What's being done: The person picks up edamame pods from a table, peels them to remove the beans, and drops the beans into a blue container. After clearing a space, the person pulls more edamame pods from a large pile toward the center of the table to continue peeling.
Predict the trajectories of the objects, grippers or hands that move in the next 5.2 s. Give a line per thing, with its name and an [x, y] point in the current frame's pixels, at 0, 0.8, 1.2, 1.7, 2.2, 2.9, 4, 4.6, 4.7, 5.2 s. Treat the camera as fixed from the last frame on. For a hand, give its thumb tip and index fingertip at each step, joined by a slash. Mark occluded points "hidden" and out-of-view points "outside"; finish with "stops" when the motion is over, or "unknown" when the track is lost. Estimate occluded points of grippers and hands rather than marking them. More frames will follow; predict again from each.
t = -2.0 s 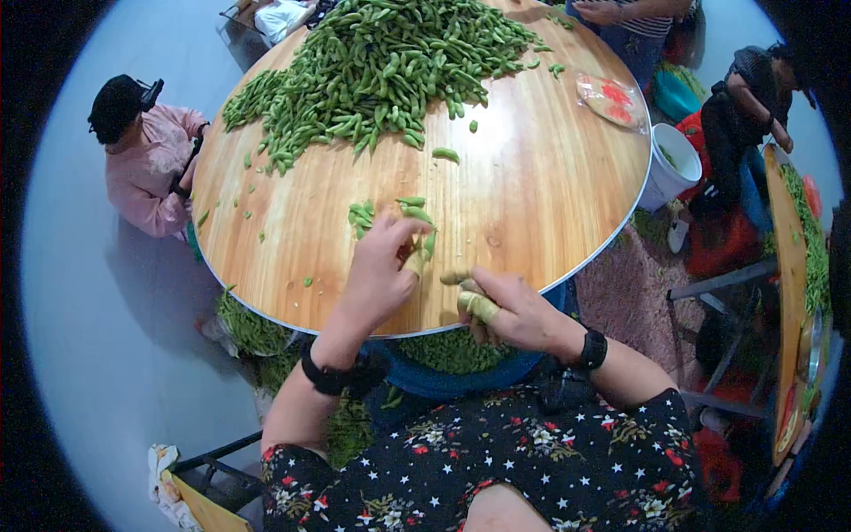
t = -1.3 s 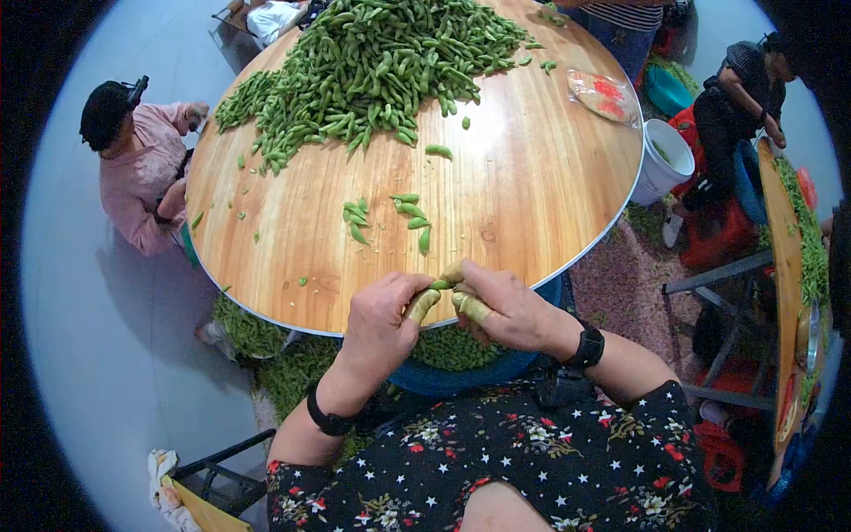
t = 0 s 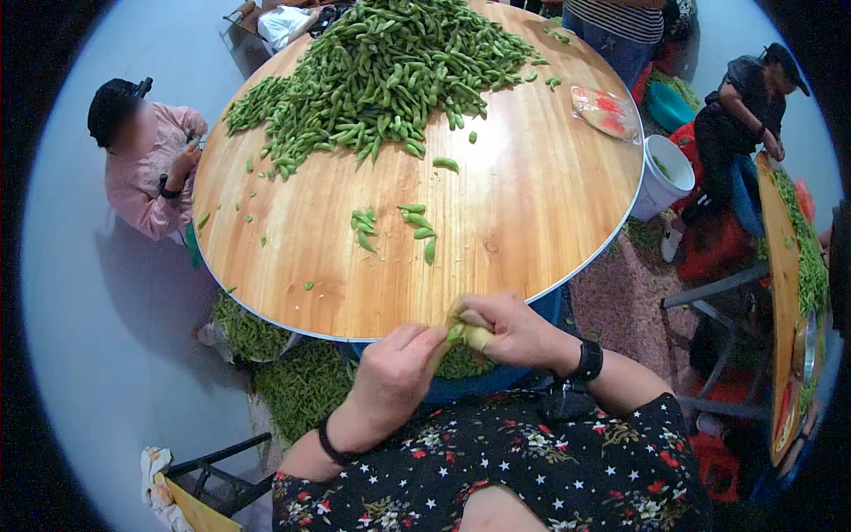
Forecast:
small wooden-handled knife: [475, 319] [482, 294] [475, 303] [493, 327] [478, 306] [486, 303] [481, 315] [482, 316] [485, 320] [484, 302]
green edamame pod: [429, 250] [456, 281] [455, 299] [462, 321] [460, 310] hidden hidden hidden hidden hidden
green edamame pod: [414, 209] [414, 209] [414, 209] [414, 209] [414, 209] hidden [456, 323] [465, 316] [470, 324] hidden
left hand: [438, 349]/[442, 331] [447, 288]/[450, 274] [445, 309]/[442, 296] [443, 331]/[451, 320] [450, 331]/[455, 314] [415, 242]/[420, 234] [438, 332]/[443, 320] [444, 349]/[458, 323] [446, 354]/[462, 330] [421, 363]/[430, 348]
right hand: [460, 331]/[467, 327] [477, 301]/[462, 288] [471, 314]/[468, 296] [469, 316]/[465, 330] [461, 325]/[468, 318] [480, 314]/[469, 310] [472, 323]/[467, 323] [464, 325]/[460, 328] [466, 327]/[463, 330] [477, 347]/[474, 337]

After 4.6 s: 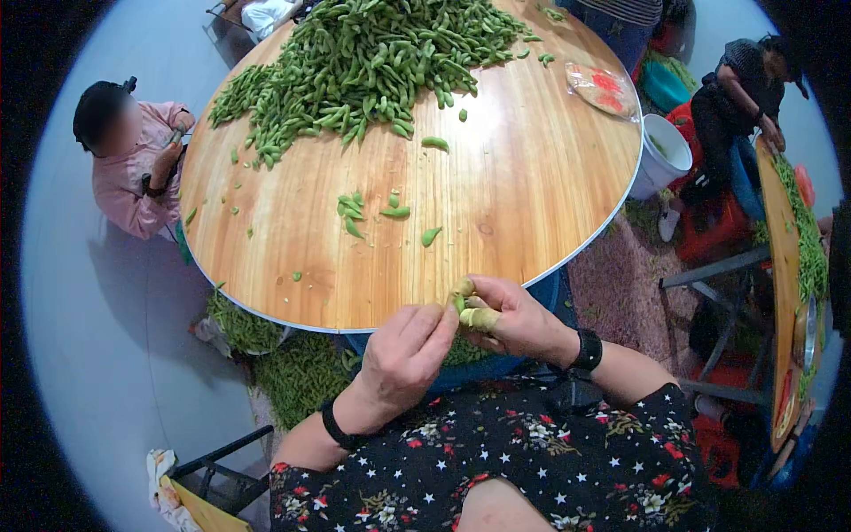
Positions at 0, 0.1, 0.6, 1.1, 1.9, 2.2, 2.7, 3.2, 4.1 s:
small wooden-handled knife: [476, 303] [480, 308] [478, 288] [476, 270] [472, 292] [477, 298] [489, 275] [507, 259] [516, 254]
green edamame pod: [396, 213] [396, 213] [396, 213] [409, 208] [459, 297] [464, 305] [474, 294] [500, 289] [501, 287]
left hand: [437, 340]/[451, 312] [440, 345]/[455, 319] [414, 355]/[423, 339] [390, 232]/[400, 213] [429, 312]/[434, 300] [433, 329]/[447, 311] [450, 321]/[460, 297] [469, 298]/[476, 288] [477, 284]/[475, 279]
right hand: [458, 314]/[453, 316] [459, 315]/[456, 319] [472, 336]/[469, 325] [471, 279]/[457, 262] [465, 301]/[457, 288] [461, 305]/[457, 314] [474, 290]/[473, 288] [495, 288]/[496, 284] [492, 268]/[487, 265]

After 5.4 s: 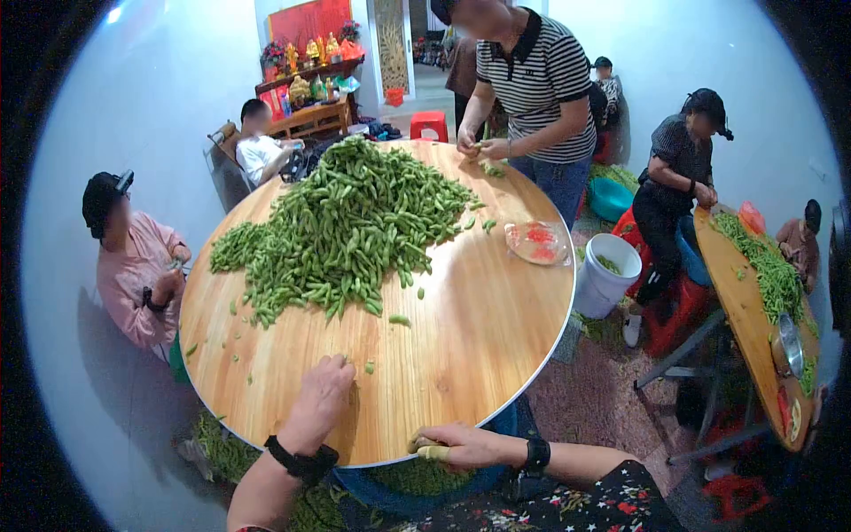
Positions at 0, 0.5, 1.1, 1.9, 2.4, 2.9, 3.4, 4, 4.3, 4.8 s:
small wooden-handled knife: hidden [425, 421] [427, 427] [431, 433] [419, 429] [433, 417] [434, 430] [431, 435] [422, 420] [421, 450]
green edamame pod: hidden [408, 416] [405, 423] [412, 438] [410, 434] [409, 430] [412, 451] hidden hidden hidden
green edamame pod: hidden [340, 368] [340, 368] [340, 368] [340, 368] [340, 368] [340, 368] [343, 364] [344, 361] [374, 385]
left hand: [345, 384]/[342, 379] [403, 422]/[404, 414] [398, 427]/[399, 419] [409, 448]/[412, 437] [407, 448]/[408, 446] [408, 433]/[406, 424] [404, 457]/[400, 450] [347, 366]/[348, 355] [334, 368]/[335, 357] [348, 369]/[348, 365]
right hand: [420, 451]/[420, 449] [415, 426]/[410, 416] [422, 436]/[416, 423] [420, 442]/[415, 443] [421, 433]/[418, 427] [418, 429]/[416, 420] [423, 447]/[428, 442] [428, 444]/[419, 432] [417, 428]/[408, 419] [424, 460]/[410, 449]

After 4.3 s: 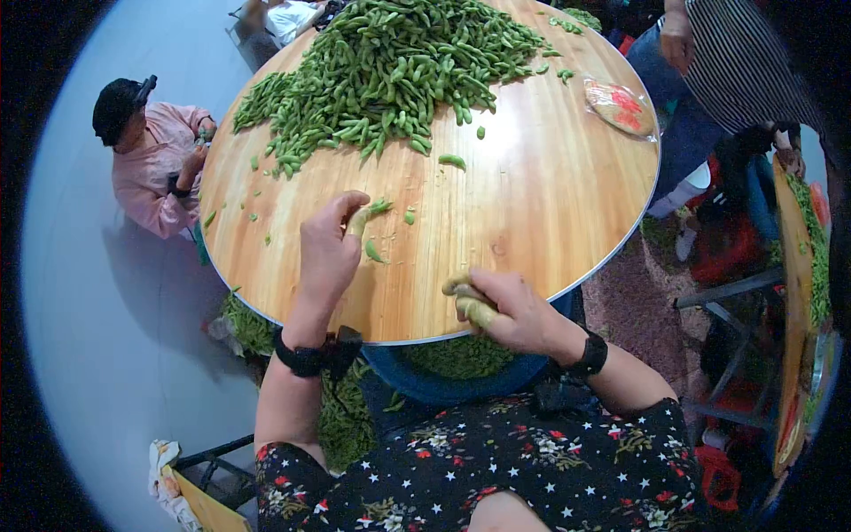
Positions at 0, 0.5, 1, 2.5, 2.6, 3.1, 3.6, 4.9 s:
small wooden-handled knife: [471, 293] [463, 334] [474, 302] [495, 333] [491, 334] [495, 288] [496, 266] hidden
green edamame pod: [378, 209] [413, 240] [457, 279] [462, 291] [461, 291] [454, 271] [453, 273] hidden
left hand: [362, 217]/[364, 203] [382, 220]/[383, 214] [450, 267]/[462, 253] [439, 310]/[443, 291] [440, 309]/[446, 291] [433, 277]/[439, 275] [432, 287]/[443, 274] [396, 324]/[403, 304]
right hand: [463, 303]/[452, 290] [465, 348]/[450, 331] [466, 314]/[451, 299] [471, 299]/[457, 298] [465, 304]/[455, 300] [479, 289]/[486, 280] [494, 281]/[482, 256] outside

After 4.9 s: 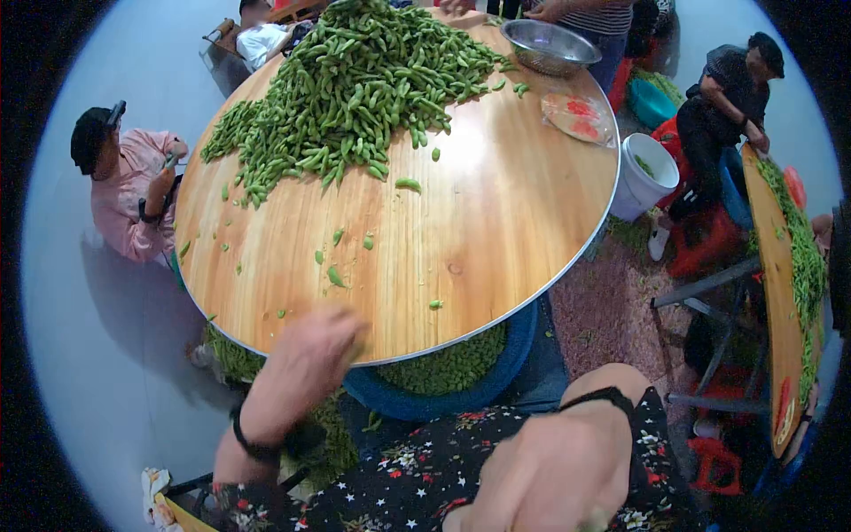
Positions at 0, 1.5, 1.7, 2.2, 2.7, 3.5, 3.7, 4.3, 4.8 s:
small wooden-handled knife: hidden [437, 339] [440, 355] [433, 346] [449, 342] [430, 285] [431, 272] [443, 269] [470, 262]
green edamame pod: [408, 184] [406, 300] [418, 313] [416, 311] [419, 304] [412, 281] [410, 286] [365, 249] hidden
left hand: [355, 347]/[361, 328] [385, 321]/[392, 299] [398, 336]/[405, 307] [391, 343]/[400, 302] [395, 321]/[401, 292] [388, 300]/[394, 284] [392, 302]/[395, 284] [361, 300]/[344, 264] [395, 247]/[372, 203]
right hand: outside [417, 316]/[405, 327] [422, 329]/[408, 328] [416, 337]/[411, 333] [420, 310]/[408, 315] [412, 290]/[414, 272] [419, 276]/[419, 259] [435, 274]/[430, 265] [457, 274]/[452, 265]

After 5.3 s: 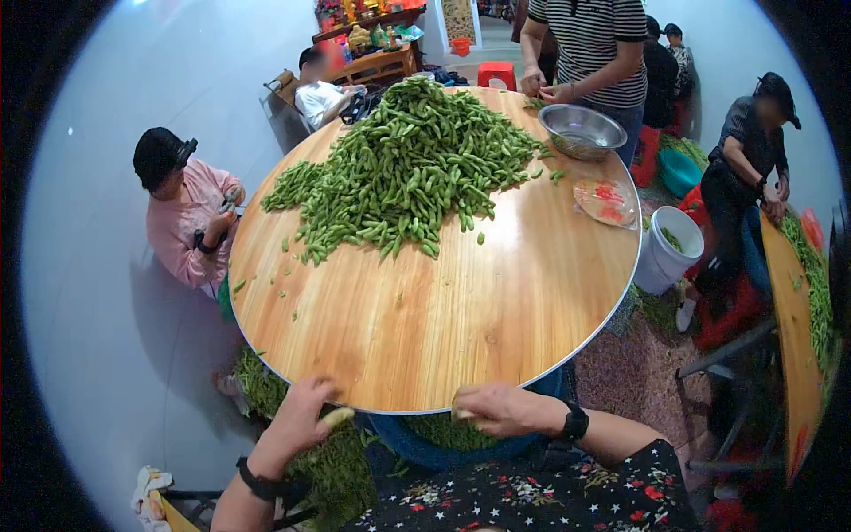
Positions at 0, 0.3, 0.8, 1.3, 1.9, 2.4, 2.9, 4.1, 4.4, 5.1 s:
small wooden-handled knife: hidden hidden hidden hidden hidden hidden hidden hidden [481, 339] [440, 396]
bunch of green edamame pods: [406, 180] [406, 180] [427, 166] [431, 179] [415, 237] [431, 286] [427, 295] [440, 282] stops
left hand: [349, 418]/[340, 393] [400, 276]/[386, 224] [394, 148]/[365, 116] [422, 193]/[426, 171] [378, 244]/[371, 223] [423, 319]/[420, 270] [407, 254]/[400, 229] [406, 327]/[404, 310] [418, 255]/[409, 250] [422, 400]/[421, 376]
right hand: [472, 420]/[466, 414] [476, 410]/[455, 406] [486, 167]/[483, 153] [444, 173]/[441, 162] [476, 169]/[469, 160] [444, 269]/[427, 257] [421, 247]/[408, 240] [463, 339]/[461, 324] [473, 344]/[472, 333] [435, 393]/[433, 395]

